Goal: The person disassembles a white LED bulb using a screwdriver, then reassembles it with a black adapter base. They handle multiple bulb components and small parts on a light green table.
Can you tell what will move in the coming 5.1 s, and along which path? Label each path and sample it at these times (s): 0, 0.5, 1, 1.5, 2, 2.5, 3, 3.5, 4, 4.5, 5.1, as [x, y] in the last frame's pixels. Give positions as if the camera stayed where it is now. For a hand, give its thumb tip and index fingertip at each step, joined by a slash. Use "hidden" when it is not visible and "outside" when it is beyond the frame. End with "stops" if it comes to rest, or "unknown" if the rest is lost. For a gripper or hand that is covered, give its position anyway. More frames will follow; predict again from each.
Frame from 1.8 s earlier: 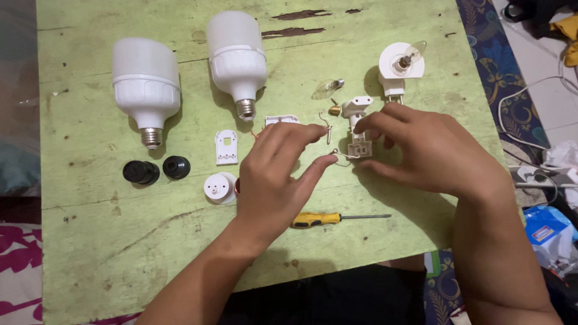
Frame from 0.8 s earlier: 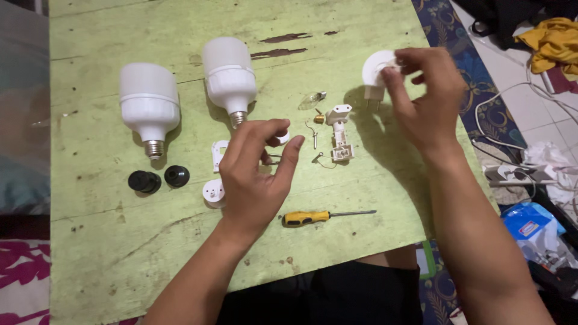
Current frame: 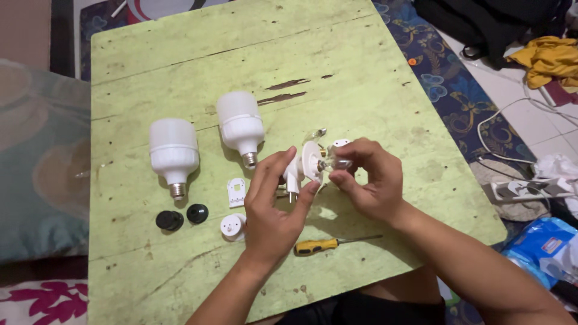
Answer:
white plug-in night light socket body: [293, 174] [290, 166] [294, 164] [289, 161] [293, 161] [287, 159] [285, 158] [285, 159] [284, 157] [283, 161] [292, 169]
small clear candle bulb: [336, 164] [333, 159] [335, 159] [334, 152] [332, 154] [333, 151] [380, 107] [376, 113] stops
round white collar plate: [312, 162] [311, 159] [314, 156] [309, 152] [310, 151] [303, 149] [301, 147] [301, 148] [302, 145] [300, 150] [310, 158]
left hand: [316, 185]/[294, 149] [305, 180]/[292, 147] [308, 179]/[295, 146] [306, 175]/[290, 140] [309, 177]/[290, 140] [305, 173]/[284, 140] [303, 171]/[282, 140] [303, 171]/[283, 141] [305, 170]/[282, 138] [302, 175]/[283, 139] [309, 188]/[299, 148]
right hand: [333, 174]/[340, 151] [341, 176]/[350, 136] [327, 170]/[328, 141] [333, 170]/[344, 145] [333, 164]/[332, 151] [333, 160]/[335, 140] [381, 109]/[383, 95] [374, 125]/[378, 91] [388, 221]/[392, 204] [378, 280]/[375, 256] [351, 252]/[351, 206]

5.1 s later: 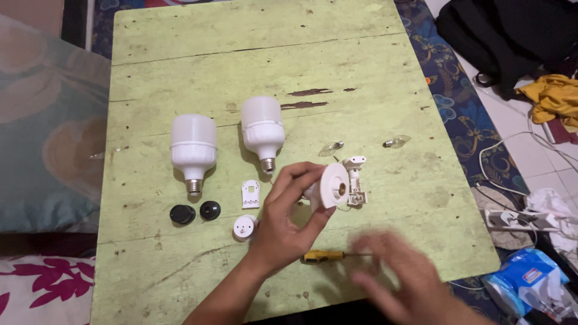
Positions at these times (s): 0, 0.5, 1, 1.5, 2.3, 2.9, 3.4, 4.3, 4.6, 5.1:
white plug-in night light socket body: [315, 191] [318, 195] [296, 221] [302, 224] [304, 220] [286, 207] [299, 211] [302, 220] [305, 220] [307, 222]
round white collar plate: [335, 186] [341, 193] [299, 223] [305, 226] [309, 222] [289, 210] [300, 213] [306, 219] [309, 219] [311, 222]
left hand: [328, 210]/[323, 172] [305, 210]/[323, 181] [274, 182]/[301, 205] [284, 183]/[304, 211] [288, 182]/[305, 209] [270, 166]/[299, 183] [285, 175]/[310, 189] [290, 175]/[310, 205] [291, 177]/[308, 204] [293, 180]/[306, 201]
right hand: [356, 269]/[362, 228] [330, 216]/[345, 167] [299, 241]/[299, 191] [304, 244]/[308, 195] [306, 241]/[317, 197] [293, 218]/[286, 198] [300, 214]/[287, 206] [311, 226]/[306, 198] [316, 224]/[307, 203] [317, 226]/[306, 212]

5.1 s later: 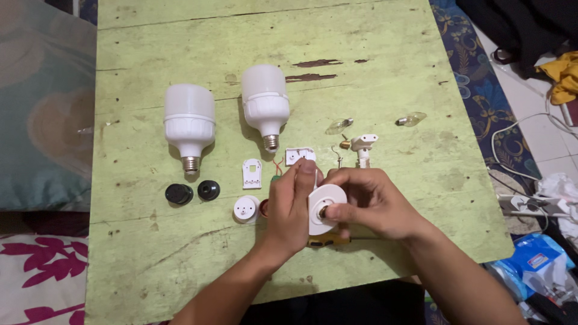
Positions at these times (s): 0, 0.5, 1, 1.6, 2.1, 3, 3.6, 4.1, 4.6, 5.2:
white plug-in night light socket body: [320, 208] [318, 208] [312, 191] [311, 191] [317, 196] [310, 179] [327, 156] [325, 155] [329, 157] [330, 162]
round white collar plate: [326, 208] [327, 206] [349, 174] [422, 148] [423, 138] stops
yellow-handled screwdriver: [338, 239] [338, 239] [338, 239] [338, 239] [338, 239] [338, 239] [325, 235] [413, 158] [415, 161] [404, 176]
left hand: [306, 162]/[319, 186] [310, 161]/[317, 186] [298, 157]/[313, 180] [295, 157]/[312, 181] [304, 161]/[315, 188] [292, 154]/[317, 170] [333, 174]/[319, 140] [325, 170]/[324, 134] [325, 172]/[328, 134] [324, 175]/[331, 140]
right hand: [330, 212]/[317, 197] [327, 208]/[316, 198] [351, 172]/[337, 159] [423, 147]/[435, 135] [412, 154]/[419, 131] [424, 143]/[426, 131] [330, 254]/[331, 231] [427, 159]/[487, 133] [412, 171]/[474, 149] [395, 196]/[448, 171]

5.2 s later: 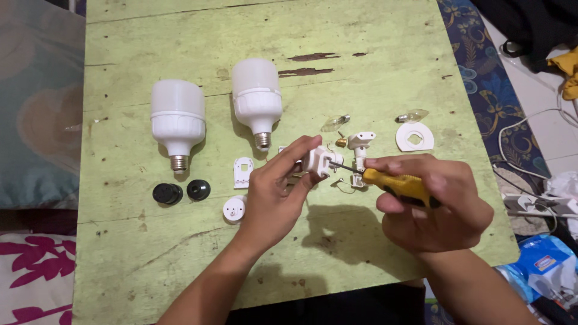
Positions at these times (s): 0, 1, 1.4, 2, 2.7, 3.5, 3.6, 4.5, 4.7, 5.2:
yellow-handled screwdriver: [387, 181] [379, 184] [378, 176] [370, 187] [371, 166] [370, 187] [371, 179] [386, 170] [387, 170] [395, 169]
right hand: [384, 200]/[438, 175] [382, 220]/[430, 192] [385, 191]/[425, 179] [363, 207]/[404, 184] [374, 181]/[410, 170] [353, 201]/[395, 184] [363, 181]/[407, 172] [372, 195]/[442, 169] [380, 185]/[444, 153] [402, 177]/[464, 152]

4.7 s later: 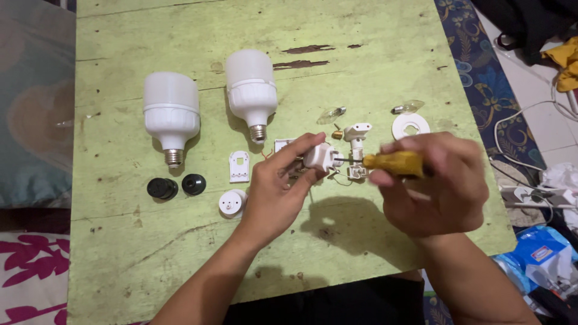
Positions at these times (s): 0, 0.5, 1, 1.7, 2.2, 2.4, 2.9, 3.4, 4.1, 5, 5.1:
yellow-handled screwdriver: [383, 162] [391, 161] [376, 181] [375, 172] [429, 173] [429, 162] [366, 166] [363, 168] [367, 173] [402, 148] [430, 134]
small metal screw: hidden hidden hidden hidden hidden hidden [335, 153] [337, 155] [344, 151] [359, 140] [390, 129]
right hand: [376, 178]/[440, 145] [398, 170]/[461, 143] [361, 196]/[422, 174] [368, 190]/[428, 173] [428, 180]/[537, 159] [391, 146]/[401, 120] [335, 161]/[338, 147] [339, 161]/[342, 146] [339, 163]/[344, 151] [370, 137]/[370, 137] [399, 126]/[402, 125]

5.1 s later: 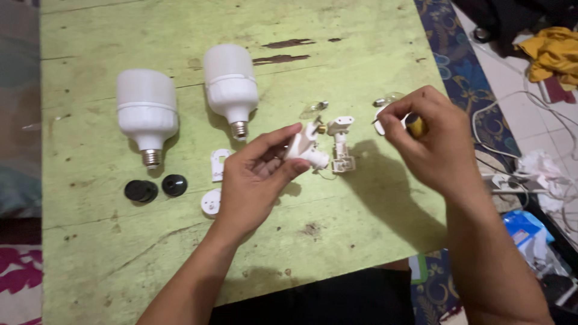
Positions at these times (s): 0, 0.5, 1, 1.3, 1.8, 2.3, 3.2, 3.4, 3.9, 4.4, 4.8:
white plug-in night light socket body: [305, 150] [305, 152] [299, 143] [298, 141] [312, 154] [314, 146] [313, 144] [311, 146] [312, 149] [308, 157] [295, 188]
yellow-handled screwdriver: [415, 125] [415, 121] [407, 123] [363, 145] [357, 162] [366, 157] [362, 160] [366, 158] [369, 155] [371, 158] [356, 177]
small metal screw: [375, 121] [392, 119] stops
left hand: [304, 165]/[299, 126] [306, 163]/[298, 132] [300, 157]/[288, 124] [299, 157]/[288, 119] [314, 181]/[300, 134] [310, 175]/[297, 129] [298, 158]/[301, 127] [301, 158]/[305, 129] [300, 159]/[304, 127] [288, 149]/[301, 118] [275, 156]/[303, 164]
right hand: [384, 117]/[386, 117] [400, 120]/[403, 118] [372, 119]/[371, 111] [321, 153]/[320, 124] [320, 175]/[318, 135] [326, 163]/[340, 117] [325, 167]/[342, 107] [331, 158]/[348, 102] [337, 148]/[339, 116] [339, 152]/[336, 139] [322, 179]/[317, 171]

